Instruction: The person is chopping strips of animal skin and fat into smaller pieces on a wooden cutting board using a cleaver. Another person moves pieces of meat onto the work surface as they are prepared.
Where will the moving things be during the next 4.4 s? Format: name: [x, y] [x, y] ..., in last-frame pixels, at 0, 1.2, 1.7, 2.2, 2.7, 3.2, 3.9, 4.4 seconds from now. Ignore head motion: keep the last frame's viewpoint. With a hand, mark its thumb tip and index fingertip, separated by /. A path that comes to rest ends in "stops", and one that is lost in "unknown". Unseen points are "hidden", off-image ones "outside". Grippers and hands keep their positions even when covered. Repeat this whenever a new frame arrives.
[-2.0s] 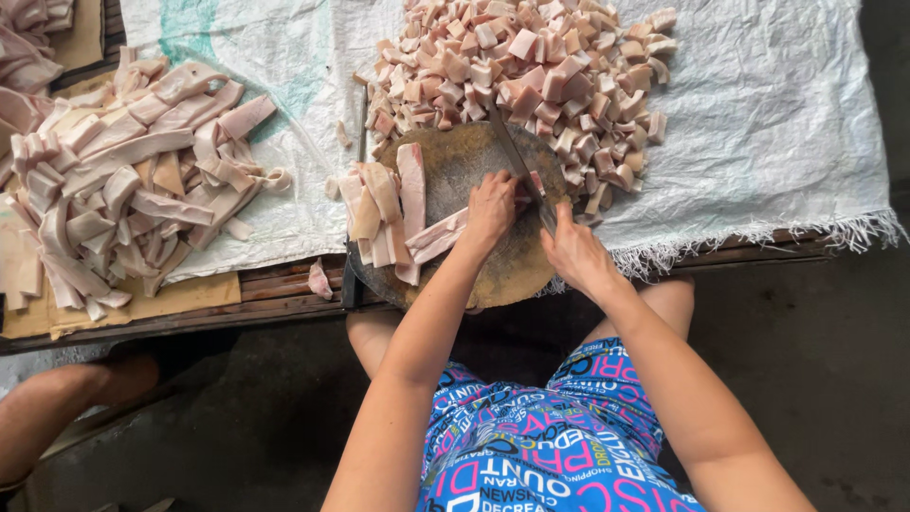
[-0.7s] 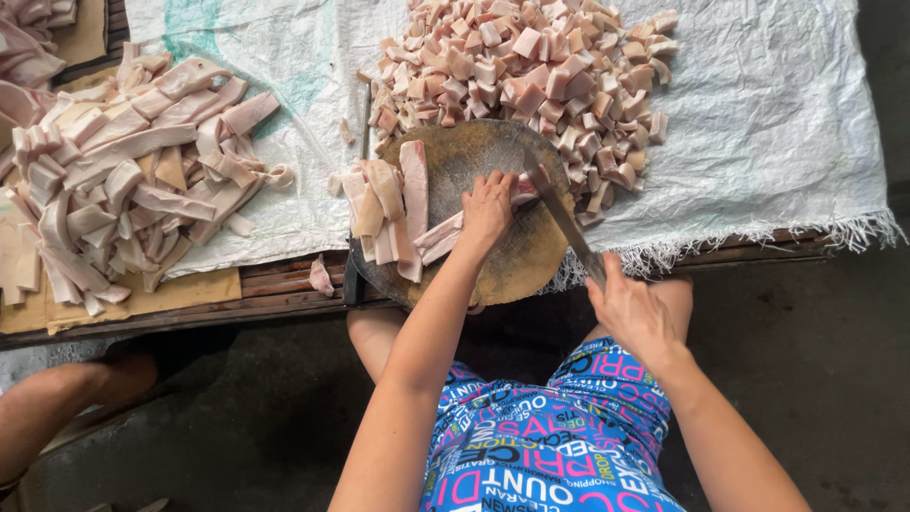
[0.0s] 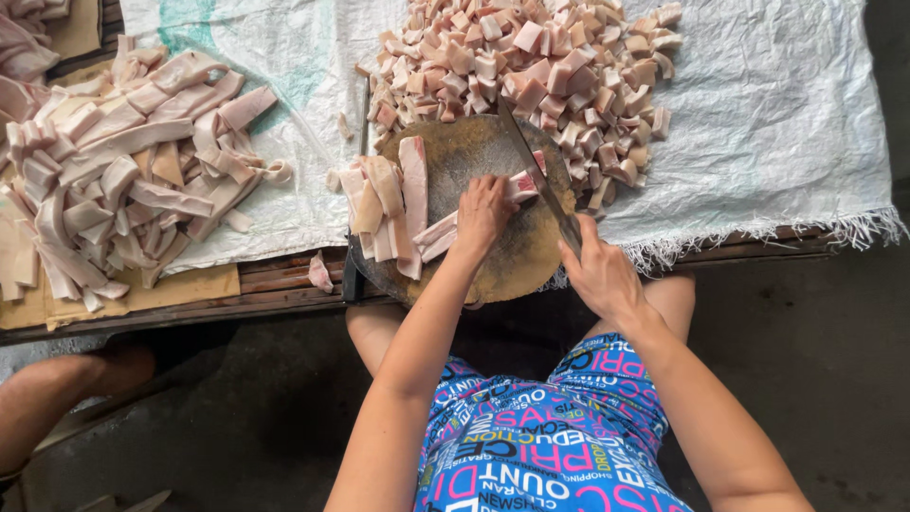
cleaver: [540, 179] [507, 141] [521, 216] [505, 181] [501, 128] [563, 138] [571, 198] [531, 236]
bunch of pork skin strips: [456, 226] [451, 225] [447, 228] [448, 231] [473, 212] [489, 202] [456, 217] [450, 221]
left hand: [514, 209]/[506, 180] [511, 218]/[497, 174] [500, 204]/[494, 191] [491, 198]/[497, 191] [482, 228]/[465, 184] [489, 222]/[484, 184] [523, 176]/[507, 137] [487, 194]/[491, 184]
right hand: [564, 244]/[577, 218] [534, 199]/[547, 180] [545, 274]/[559, 246] [533, 242]/[549, 222] [531, 194]/[541, 186] [584, 218]/[593, 202] [587, 272]/[603, 250] [558, 295]/[572, 266]

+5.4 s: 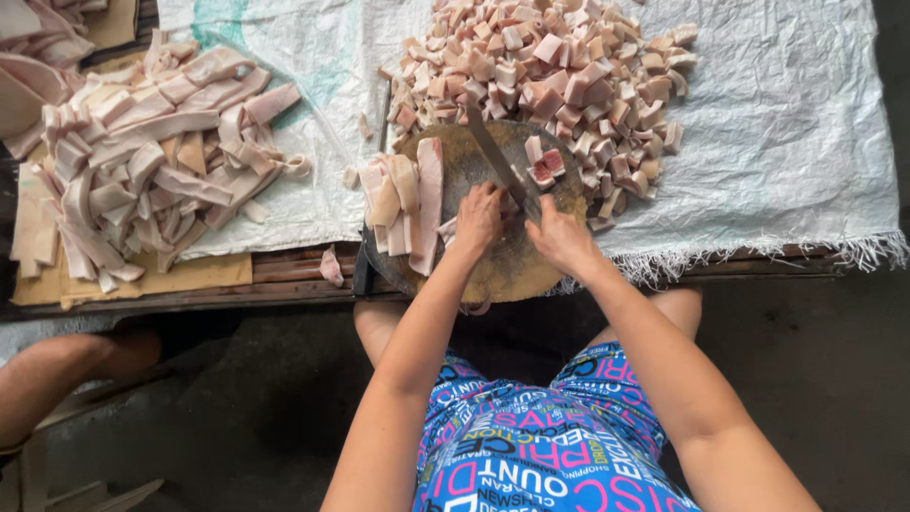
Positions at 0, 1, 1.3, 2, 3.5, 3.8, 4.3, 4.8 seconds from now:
cleaver: [502, 166] [537, 230] [530, 211] [526, 152] [507, 146] [546, 153] [528, 238] [524, 222]
bunch of pork skin strips: [466, 222] [474, 216] [474, 213] [494, 208] stops
left hand: [511, 218]/[507, 191] [503, 199]/[505, 192] [503, 203]/[508, 195] [493, 233]/[486, 192] [500, 217]/[498, 191] [482, 232]/[477, 198] [495, 215]/[492, 191] [493, 198]/[488, 202]
right hand: [528, 221]/[544, 201] [562, 293]/[577, 266] [556, 273]/[572, 249] [551, 219]/[566, 195] [537, 205]/[552, 176] [561, 217]/[569, 217] [560, 300]/[572, 274] [555, 279]/[571, 259]

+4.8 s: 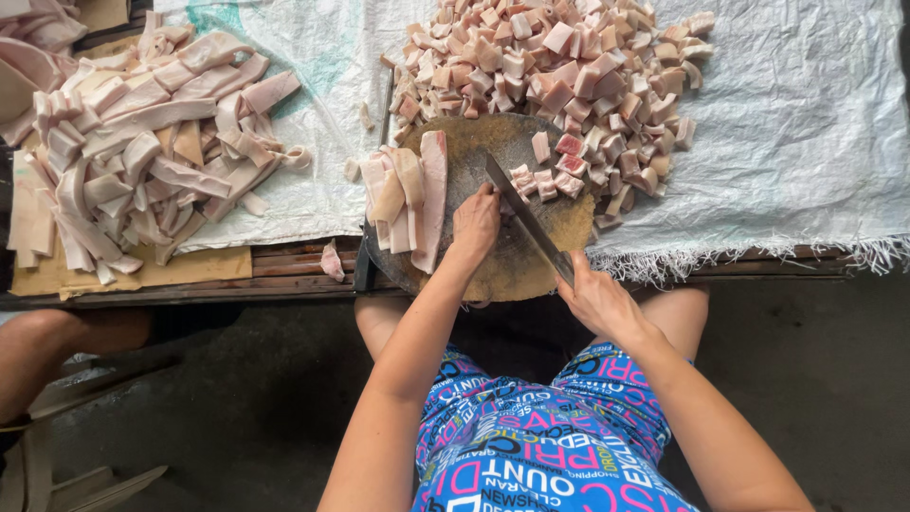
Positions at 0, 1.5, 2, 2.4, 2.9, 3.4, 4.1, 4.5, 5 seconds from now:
cleaver: [529, 220] [541, 246] [540, 219] [534, 243] [513, 225] [486, 179] [622, 180] [619, 152] [638, 127]
handful of chopped pork skin pieces: [547, 178] [547, 178] [547, 178] [547, 178] [547, 178] [547, 178] [557, 172] [583, 111] hidden
left hand: [497, 193]/[492, 197] [483, 218]/[489, 201] [496, 219]/[495, 202] [497, 220]/[488, 191] [486, 206]/[490, 198] [494, 216]/[491, 197] [539, 218]/[509, 158] [580, 144]/[556, 89] [523, 59]/[525, 30]
right hand: [560, 279]/[576, 259] [573, 309]/[587, 284] [565, 281]/[578, 256] [561, 307]/[573, 283] [546, 288]/[560, 266] [515, 240]/[531, 219] [614, 255]/[631, 239] [608, 222]/[623, 210] [627, 204]/[645, 187]

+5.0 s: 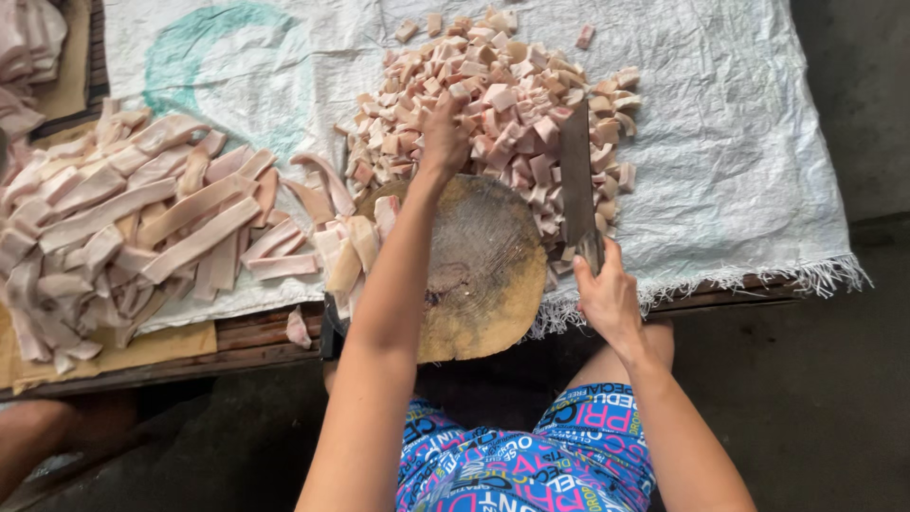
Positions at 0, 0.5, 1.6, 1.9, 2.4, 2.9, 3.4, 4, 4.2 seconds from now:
cleaver: [579, 182] [529, 258] [538, 258] [537, 263] [513, 288] [496, 242] [501, 228] [489, 280] [482, 263]
pork skin strip: hidden [348, 249] [469, 254] [480, 251] [474, 245] [467, 246] [469, 255] stops
left hand: [469, 122]/[469, 96] [379, 245]/[346, 228] [442, 244]/[446, 262] [483, 265]/[475, 240] [478, 243]/[483, 231] [480, 244]/[486, 238] [472, 270]/[457, 229] [467, 251]/[465, 248] [468, 247]/[464, 250]
right hand: [576, 256]/[594, 237] [547, 325]/[563, 295] [555, 324]/[570, 301] [549, 323]/[566, 298] [542, 358]/[557, 327] [527, 306]/[543, 283] [528, 297]/[541, 270] [520, 344]/[535, 315] [517, 328]/[531, 301]

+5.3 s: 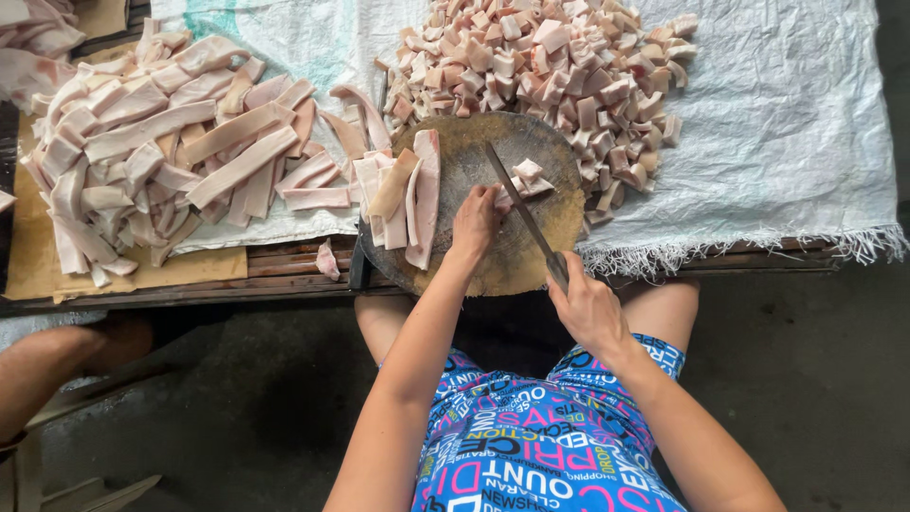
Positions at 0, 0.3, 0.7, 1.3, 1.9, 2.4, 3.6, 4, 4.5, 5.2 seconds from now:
cleaver: [525, 210] [530, 233] [518, 207] [516, 166] [607, 183] [593, 199] [575, 196] [580, 197] [547, 216] [520, 171]
pork skin strip: hidden hidden hidden hidden hidden hidden [379, 189] [510, 180] [506, 188] [492, 195]
handful of chopped pork skin pieces: [529, 178] [529, 178] [529, 178] [529, 178] [569, 174] [585, 150] hidden hidden hidden hidden
left hand: [504, 207]/[499, 185] [497, 201]/[498, 197] [500, 187]/[491, 195] [490, 200]/[481, 186] [560, 205]/[555, 149] [545, 184]/[549, 169] [423, 197]/[421, 198] [501, 201]/[507, 173] [507, 190]/[512, 175] [511, 193]/[520, 179]
right hand: [550, 278]/[564, 255] [557, 300]/[570, 274] [548, 270]/[564, 244] [542, 234]/[552, 217] [603, 258]/[612, 248] [595, 267]/[608, 250] [585, 263]/[604, 243] [588, 267]/[606, 241] [571, 281]/[587, 257] [545, 230]/[562, 212]

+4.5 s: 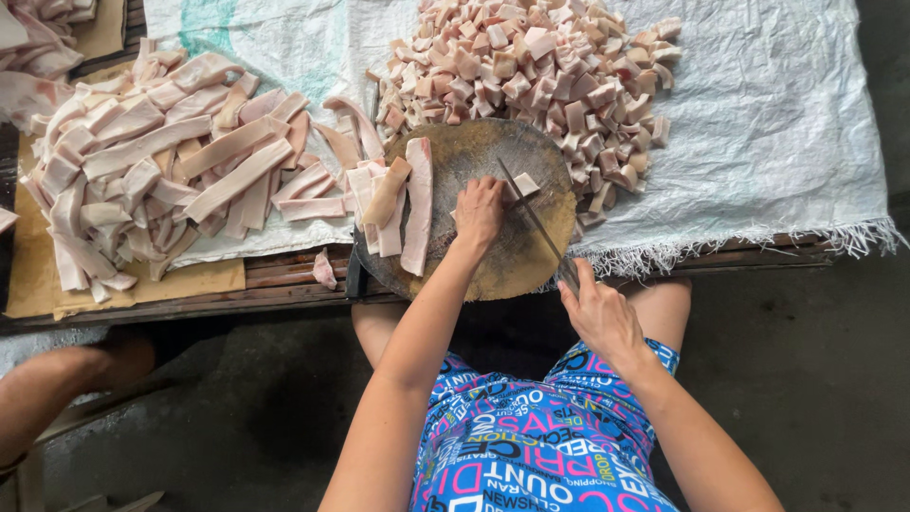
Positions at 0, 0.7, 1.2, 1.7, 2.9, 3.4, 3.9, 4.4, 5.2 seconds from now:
cleaver: [537, 222] [510, 179] [522, 207] [525, 219] [507, 232] [494, 202] [534, 183] [564, 197] [566, 197]
pork skin strip: [498, 195] [484, 202] [491, 199] [491, 198] [477, 206] [478, 203] [478, 205] hidden hidden
handful of chopped pork skin pieces: hidden hidden hidden [501, 179] [501, 179] [501, 179] [501, 179] [515, 181] [521, 183]
left hand: [499, 197]/[503, 182] [503, 200]/[511, 186] [490, 212]/[492, 189] [486, 199]/[495, 192] [480, 209]/[475, 199] [479, 214]/[483, 195] [483, 218]/[469, 195] [528, 198]/[521, 164] [528, 196]/[527, 173]
right hand: [563, 285]/[578, 261] [536, 236]/[553, 217] [545, 266]/[558, 243] [553, 280]/[567, 258] [539, 295]/[552, 269] [522, 261]/[538, 241] [546, 250]/[554, 237] [573, 265]/[586, 250] [573, 266]/[589, 250]

